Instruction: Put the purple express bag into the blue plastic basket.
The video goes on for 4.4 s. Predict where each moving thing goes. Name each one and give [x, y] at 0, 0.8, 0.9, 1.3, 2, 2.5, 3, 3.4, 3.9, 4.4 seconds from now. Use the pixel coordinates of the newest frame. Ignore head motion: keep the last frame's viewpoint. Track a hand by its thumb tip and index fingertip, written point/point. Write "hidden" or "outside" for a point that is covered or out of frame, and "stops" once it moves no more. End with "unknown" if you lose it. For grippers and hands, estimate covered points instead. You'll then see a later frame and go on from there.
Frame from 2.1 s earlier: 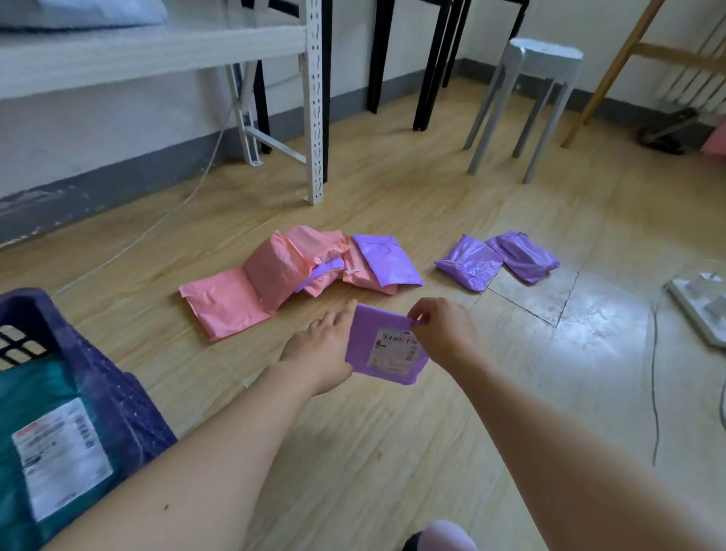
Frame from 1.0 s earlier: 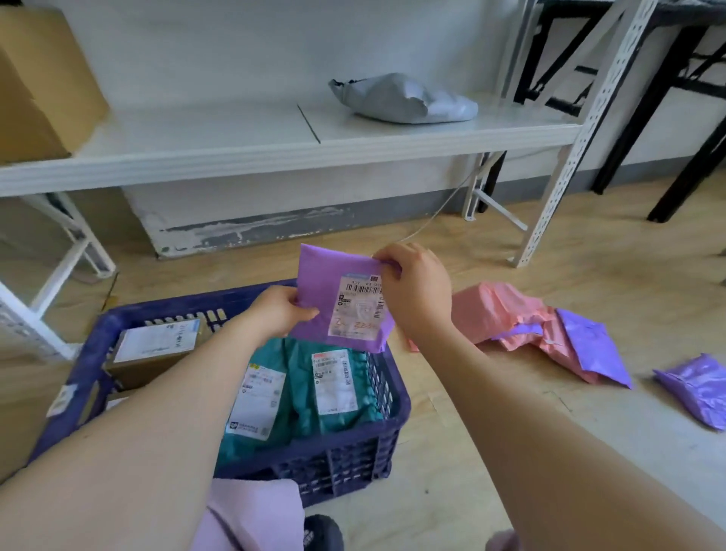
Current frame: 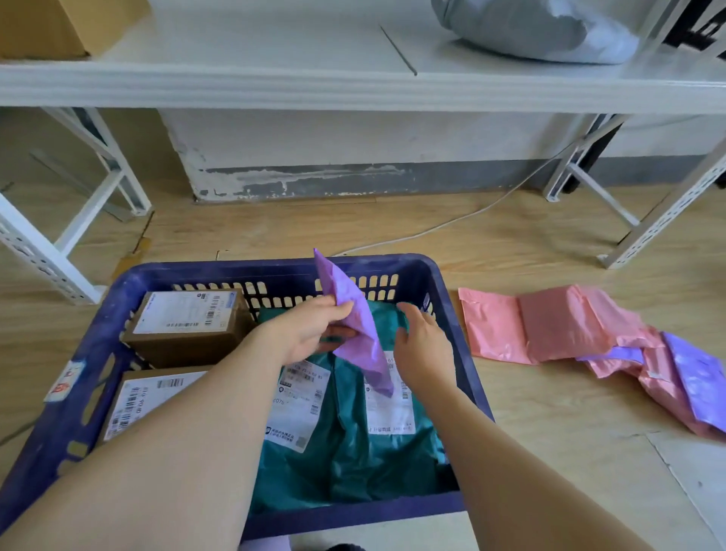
purple express bag: [356, 324] [381, 357] [382, 357] [381, 361] [379, 363] [382, 360] [386, 354] stops
left hand: [354, 307]/[363, 310] [361, 350]/[363, 347] [364, 349]/[364, 349] [385, 387]/[373, 327] [372, 407]/[369, 326] [362, 381]/[375, 310] [402, 326]/[415, 296] [497, 326]/[510, 303] [594, 350]/[604, 305] [582, 354]/[588, 314]
right hand: [407, 327]/[400, 299] [403, 370]/[385, 343] [404, 370]/[392, 340] [397, 387]/[395, 338] [378, 398]/[385, 329] [398, 371]/[396, 324] [469, 341]/[448, 316] [585, 363]/[553, 331] [667, 364]/[641, 336] [625, 363]/[621, 344]

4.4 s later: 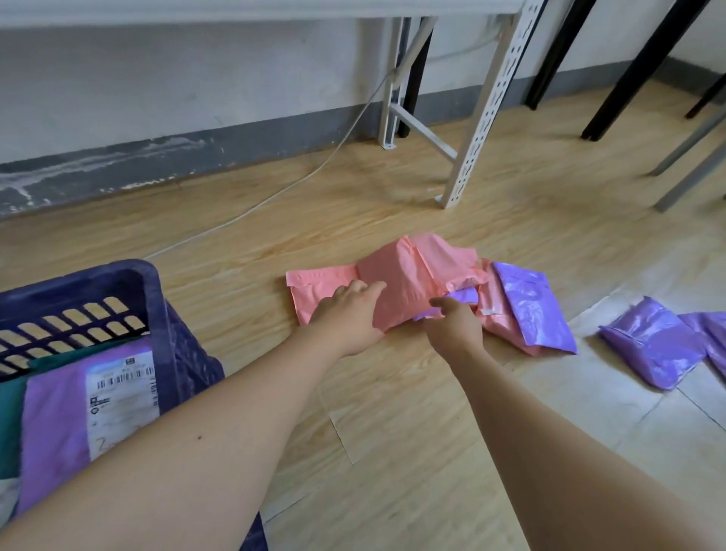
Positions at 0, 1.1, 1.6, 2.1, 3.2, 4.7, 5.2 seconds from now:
pink express bag: [397, 281] [397, 281] [383, 277] [350, 288] [126, 331] outside [28, 459]
left hand: [380, 328]/[383, 276] [374, 339]/[378, 300] [359, 336]/[356, 288] [337, 336]/[296, 263] outside outside outside
right hand: [431, 321]/[429, 298] [405, 302]/[407, 293] [403, 271]/[403, 272] [366, 235]/[365, 235] [172, 352]/[180, 291] outside outside

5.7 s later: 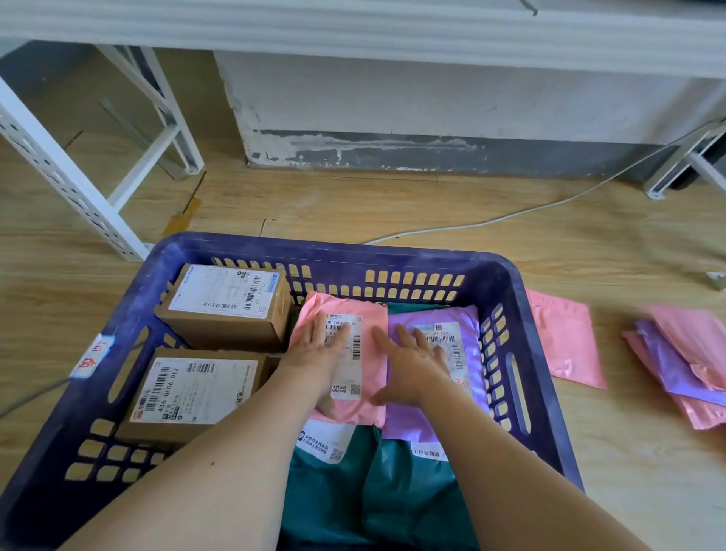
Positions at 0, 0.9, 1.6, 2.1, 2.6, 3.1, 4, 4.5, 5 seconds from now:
pink express bag: [343, 359] [352, 355] [330, 343] stops
flat pink express bag: [565, 337] [565, 337] [565, 337] [565, 337] [565, 337] [565, 337] [561, 364] [684, 331] [562, 238]
left hand: [338, 409]/[347, 315] [364, 388]/[370, 303] [570, 354]/[576, 332] [616, 379]/[625, 345] [573, 361]/[562, 335] [548, 342]/[532, 343] [563, 359]/[547, 360] [667, 314]/[632, 318] [550, 302]/[557, 302]
right hand: [372, 398]/[375, 320] [423, 387]/[428, 318] [681, 395]/[644, 362] outside [630, 392]/[607, 363] [563, 392]/[540, 363] [639, 394]/[637, 377] outside [660, 346]/[690, 340]

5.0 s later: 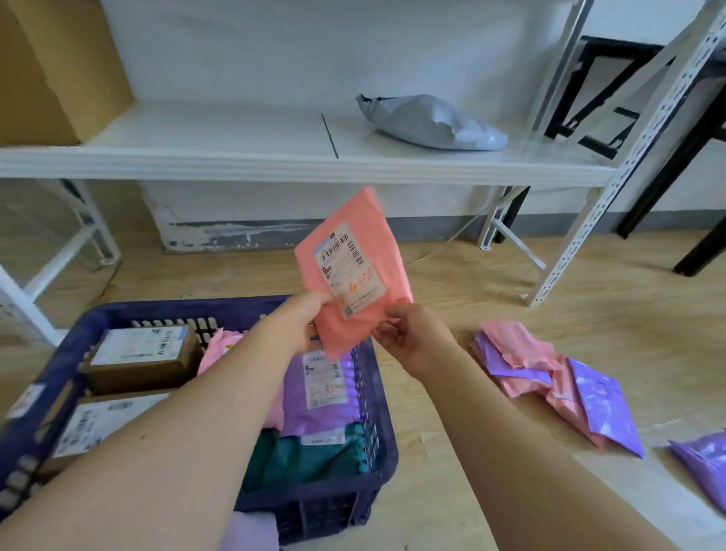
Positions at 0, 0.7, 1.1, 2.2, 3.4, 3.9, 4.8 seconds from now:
flat pink express bag: [353, 273] [308, 414] [307, 428] [314, 433] [314, 424] stops
left hand: [337, 304]/[340, 303] [270, 428]/[273, 415] [267, 454]/[262, 393] [295, 460]/[302, 389] [447, 361]/[459, 336] [478, 379]/[489, 353] [477, 369]/[485, 349]
right hand: [383, 315]/[386, 307] [332, 422]/[333, 405] [333, 452]/[328, 429] [330, 454]/[326, 424] [520, 392]/[508, 377] [563, 406]/[548, 388] [507, 383]/[501, 371]

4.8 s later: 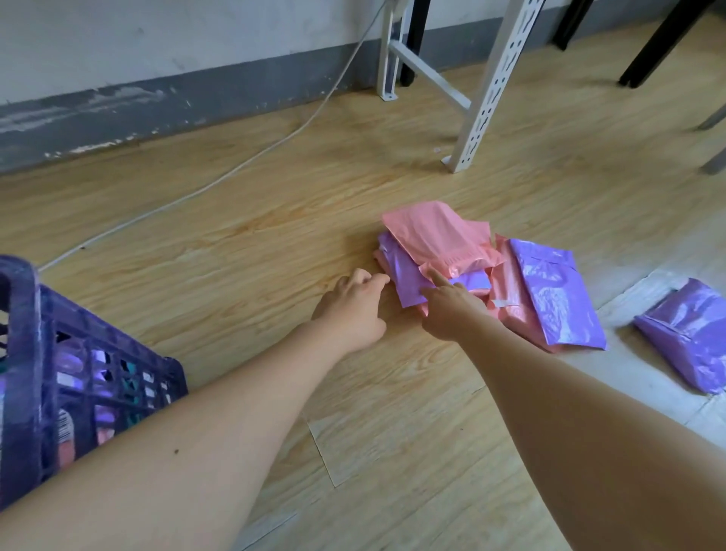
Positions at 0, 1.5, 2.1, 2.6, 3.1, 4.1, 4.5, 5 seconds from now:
narrow pink express bag: [440, 239] [63, 329] outside hidden outside outside outside outside
left hand: [378, 314]/[388, 272] outside unknown

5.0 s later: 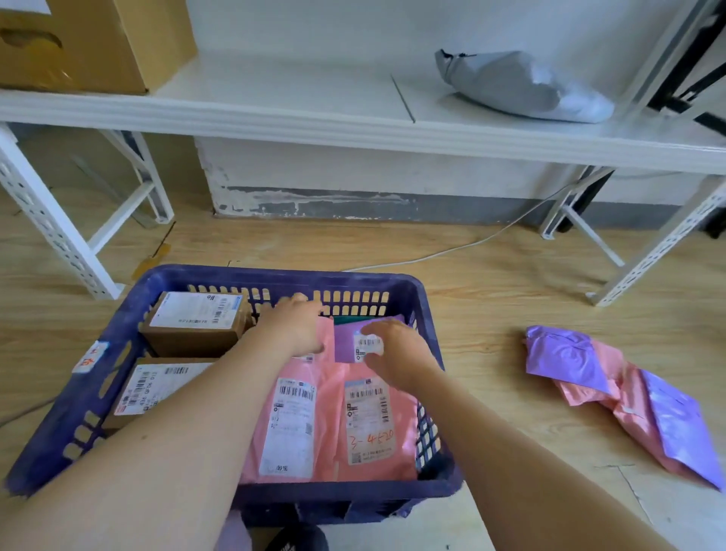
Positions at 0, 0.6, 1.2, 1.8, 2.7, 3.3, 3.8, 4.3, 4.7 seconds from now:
left hand: [322, 346]/[320, 305] [486, 304]/[488, 286] [664, 332]/[656, 310] outside outside outside outside outside outside
right hand: [372, 353]/[361, 324] [536, 337]/[521, 323] outside outside outside outside outside outside outside

